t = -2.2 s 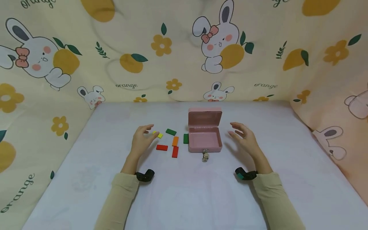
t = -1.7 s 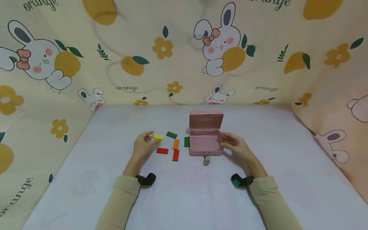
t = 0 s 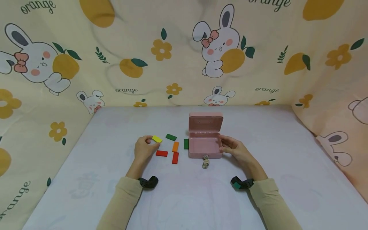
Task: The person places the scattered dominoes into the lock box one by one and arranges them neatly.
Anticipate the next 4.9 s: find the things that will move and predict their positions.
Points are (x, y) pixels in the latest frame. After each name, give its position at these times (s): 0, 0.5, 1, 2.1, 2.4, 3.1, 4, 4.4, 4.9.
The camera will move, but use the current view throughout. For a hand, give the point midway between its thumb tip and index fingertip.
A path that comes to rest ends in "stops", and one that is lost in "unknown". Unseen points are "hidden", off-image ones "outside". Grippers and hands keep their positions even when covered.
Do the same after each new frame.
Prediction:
yellow domino: (157, 139) (161, 138) (168, 136) (185, 136) (191, 136) (201, 138) (212, 141) (213, 141) (215, 142)
left hand: (160, 141) (163, 140) (170, 137) (187, 137) (194, 137) (203, 139) (214, 142) (216, 142) (218, 143)

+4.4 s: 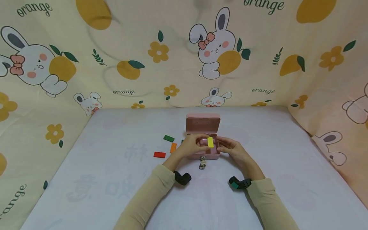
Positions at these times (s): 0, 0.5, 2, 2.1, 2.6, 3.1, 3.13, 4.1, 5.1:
left hand: (214, 143) (216, 144) (217, 144) (216, 144) (213, 141) (210, 142) (210, 142) (196, 141) (182, 145)

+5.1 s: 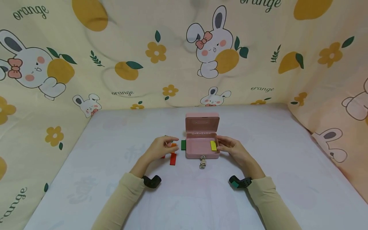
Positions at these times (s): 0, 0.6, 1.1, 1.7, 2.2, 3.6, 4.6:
left hand: (182, 145) (177, 146) (175, 148) (175, 149) (175, 149) (178, 148) (183, 145)

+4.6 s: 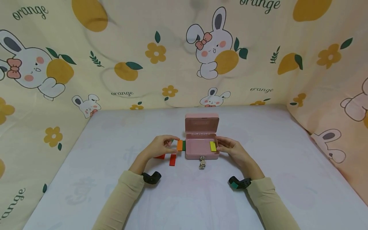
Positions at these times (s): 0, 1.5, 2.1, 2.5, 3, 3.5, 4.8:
orange domino: (180, 146) (190, 143) (195, 143) (197, 143) (200, 144) (204, 143) (209, 145)
left hand: (182, 146) (194, 144) (198, 144) (200, 144) (203, 144) (207, 144) (213, 147)

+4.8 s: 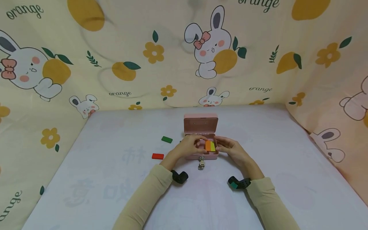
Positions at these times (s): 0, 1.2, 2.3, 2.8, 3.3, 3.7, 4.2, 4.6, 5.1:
left hand: (212, 147) (210, 147) (211, 147) (212, 146) (210, 145) (203, 143) (194, 140) (189, 140) (186, 144)

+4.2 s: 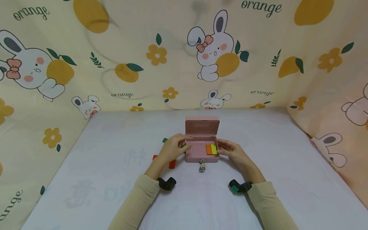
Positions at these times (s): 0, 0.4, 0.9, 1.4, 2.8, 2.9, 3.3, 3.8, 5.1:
green domino: (182, 147) (182, 147) (182, 147) (182, 147) (182, 147) (182, 147) (182, 145) (181, 142) (192, 143)
left hand: (196, 142) (191, 142) (187, 146) (185, 148) (185, 148) (185, 148) (185, 146) (184, 143) (194, 143)

